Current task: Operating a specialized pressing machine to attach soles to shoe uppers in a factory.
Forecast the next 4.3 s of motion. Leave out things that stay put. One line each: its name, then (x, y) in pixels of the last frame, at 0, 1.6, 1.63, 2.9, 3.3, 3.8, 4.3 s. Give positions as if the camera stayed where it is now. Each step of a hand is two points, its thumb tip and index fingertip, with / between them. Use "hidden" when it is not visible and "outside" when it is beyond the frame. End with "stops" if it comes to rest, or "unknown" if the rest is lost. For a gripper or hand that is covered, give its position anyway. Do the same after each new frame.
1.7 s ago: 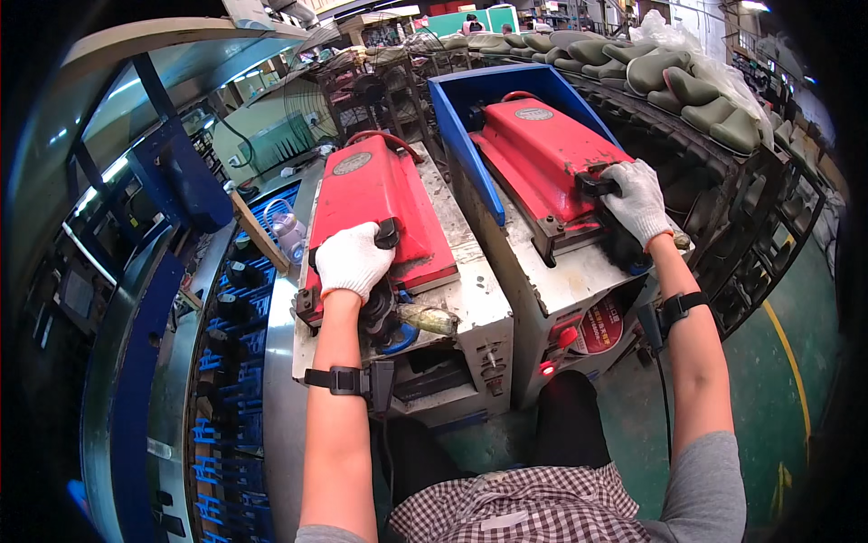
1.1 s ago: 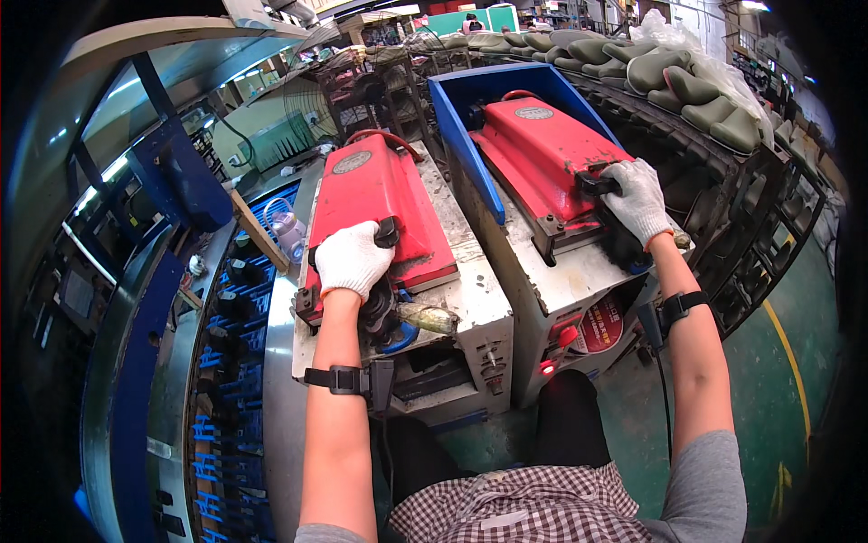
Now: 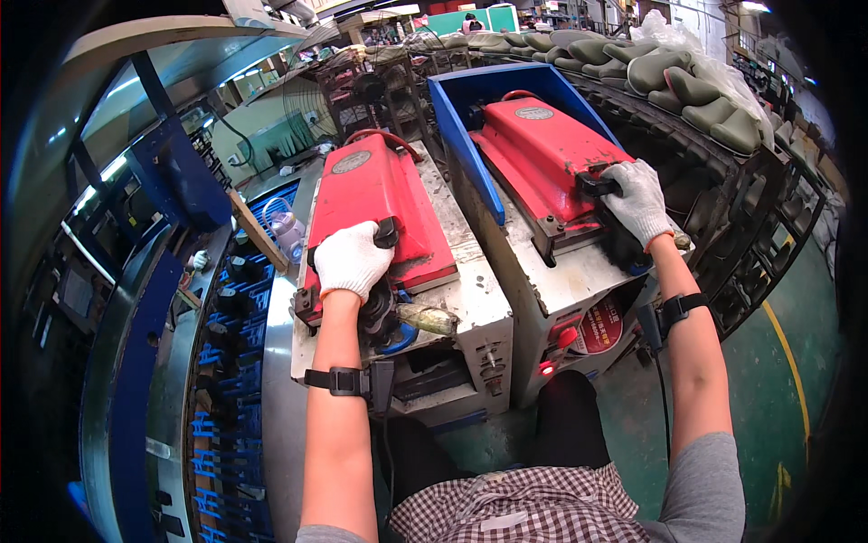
cam latch with tape-wrapped lever: (414, 316) (414, 316) (414, 316) (414, 316) (414, 316) (414, 316) (393, 319)

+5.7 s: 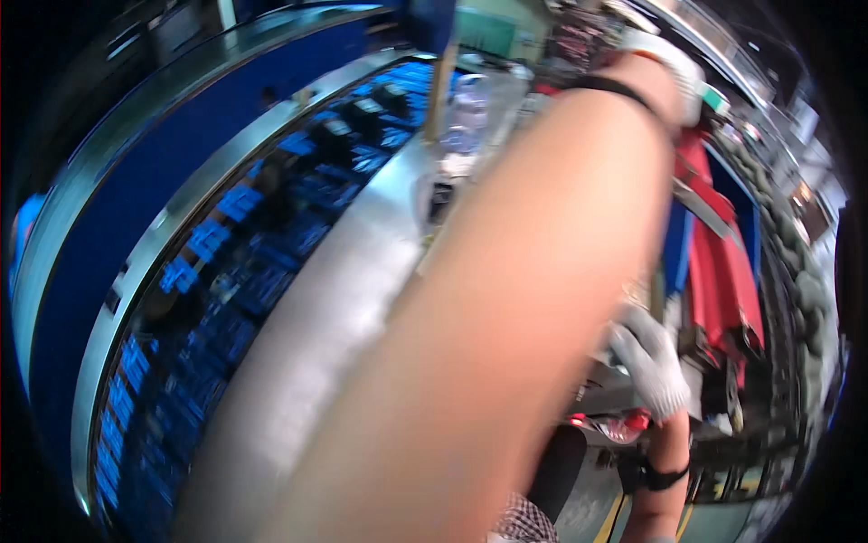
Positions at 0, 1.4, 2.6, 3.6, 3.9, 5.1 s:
red press lid with black handle: hidden (634, 85) (634, 85) (634, 85) (634, 85) (595, 175)
black leather shoe on green last: hidden (485, 222) (251, 207) stops
black leather shoe on green last: hidden (163, 291) (185, 297) (540, 181) (625, 173) hidden
left hand: (683, 99)/(687, 71) (414, 198)/(463, 187) (172, 265)/(162, 302) (462, 163)/(506, 155) (561, 99)/(501, 19) (653, 225)/(615, 221)
right hand: (618, 329)/(610, 315) (545, 236)/(516, 192) (637, 261)/(626, 237) (551, 193)/(539, 151) (611, 162)/(612, 154) (529, 344)/(490, 323)

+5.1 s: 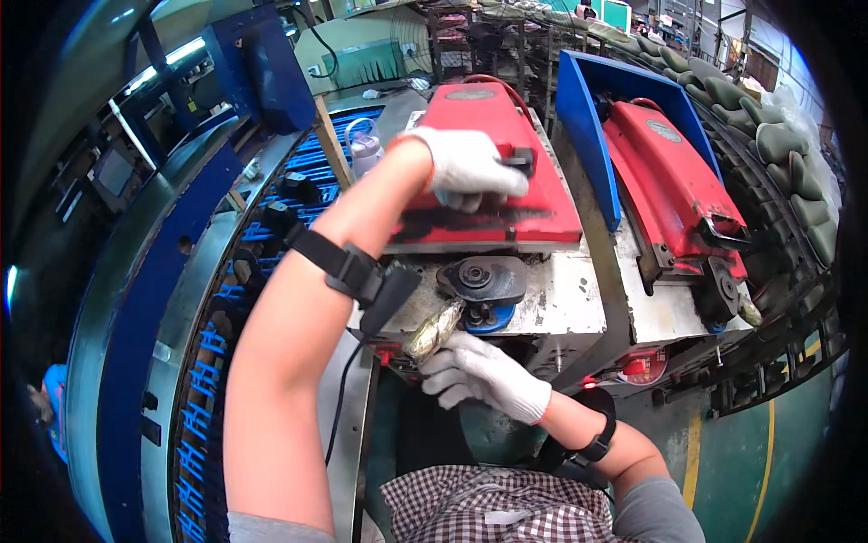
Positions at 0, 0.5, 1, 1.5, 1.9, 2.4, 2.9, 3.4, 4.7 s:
red press lid with black handle: (671, 179) (671, 179) (671, 179) (671, 179) (679, 183) (713, 97) (678, 94) stops
cam latch with tape-wrapped lever: (450, 312) (472, 322) (490, 288) stops
cam latch with tape-wrapped lever: (732, 299) (732, 299) (732, 299) (723, 298) (721, 313) stops
black leather shoe on green last: hidden hidden hidden hidden hidden (658, 193) (694, 218) (438, 289) (216, 344)
left hand: (525, 189)/(492, 205) (520, 231)/(493, 223) (515, 224)/(488, 217) (566, 199)/(559, 164) (676, 261)/(696, 225) (714, 96)/(711, 45) (663, 140)/(621, 104) (440, 323)/(453, 280) (227, 359)/(204, 357)
right hand: (457, 350)/(428, 344) (492, 309)/(458, 321) (677, 284)/(673, 269) (736, 303)/(741, 292) (720, 314)/(722, 299) (662, 228)/(675, 192) (726, 201)/(704, 217) (545, 330)/(526, 268) (523, 297)/(506, 249)

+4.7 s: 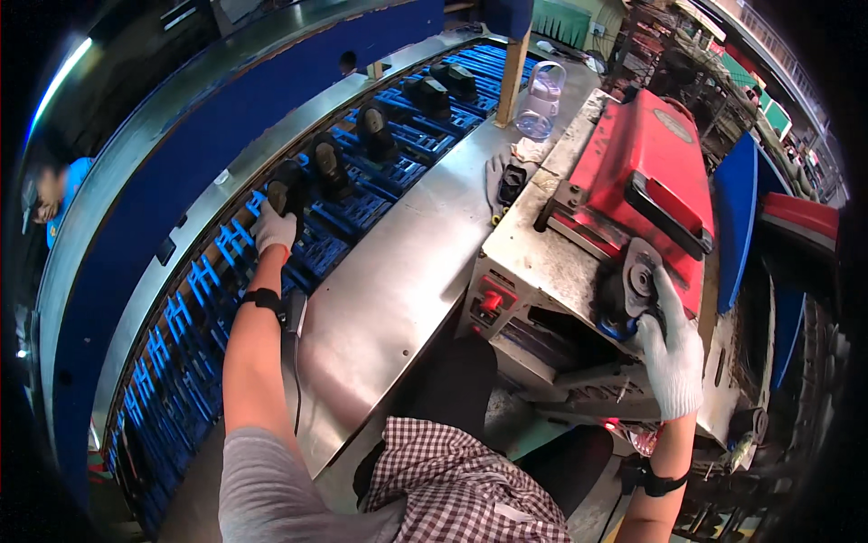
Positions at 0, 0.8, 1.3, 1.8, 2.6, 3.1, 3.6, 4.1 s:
red press lid with black handle: (800, 238) (800, 238) (800, 238) (800, 238) (800, 238) (813, 245) (800, 222) (776, 305)
black leather shoe on green last: hidden (199, 305) (199, 286) (184, 294) (811, 391) (794, 332) (788, 337) hidden
left hand: (289, 211)/(264, 198) (508, 249)/(497, 213) (192, 261)/(178, 294) (187, 311)/(185, 303) (711, 381)/(720, 292) unknown
right hand: (649, 324)/(661, 274) (640, 318)/(652, 275) (642, 324)/(656, 279) (641, 324)/(655, 277) (713, 416)/(762, 334) (782, 320)/(791, 296) (754, 335)/(764, 309) (720, 444)/(732, 429)

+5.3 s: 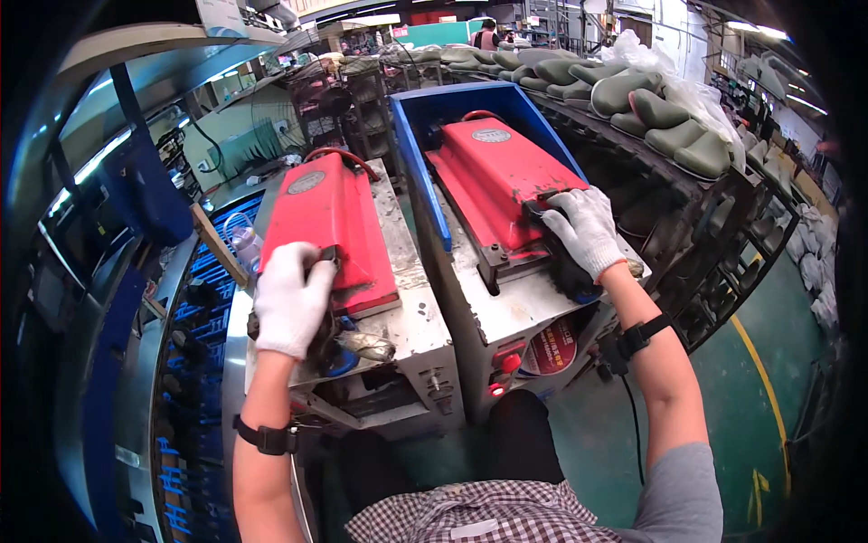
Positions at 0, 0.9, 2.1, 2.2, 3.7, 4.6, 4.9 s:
right hand: (550, 217)/(556, 206) (552, 208)/(558, 206) (557, 204)/(561, 203) stops

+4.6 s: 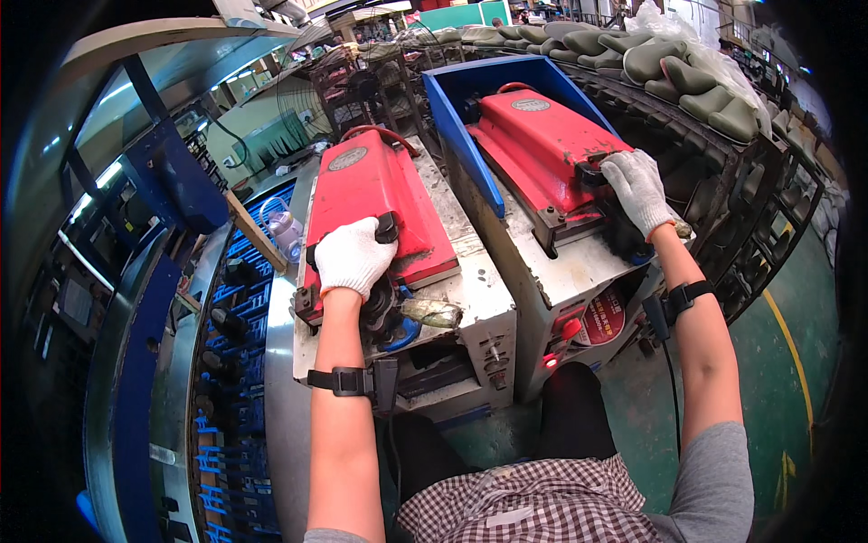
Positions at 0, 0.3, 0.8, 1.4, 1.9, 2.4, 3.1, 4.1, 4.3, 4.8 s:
red press lid with black handle: (372, 210) (372, 210) (372, 210) (372, 210) (372, 210) (372, 210) (372, 210) (369, 208) (358, 193) (319, 125)
cam latch with tape-wrapped lever: (415, 310) (415, 310) (415, 310) (415, 310) (415, 310) (415, 310) (415, 310) (363, 341) stops

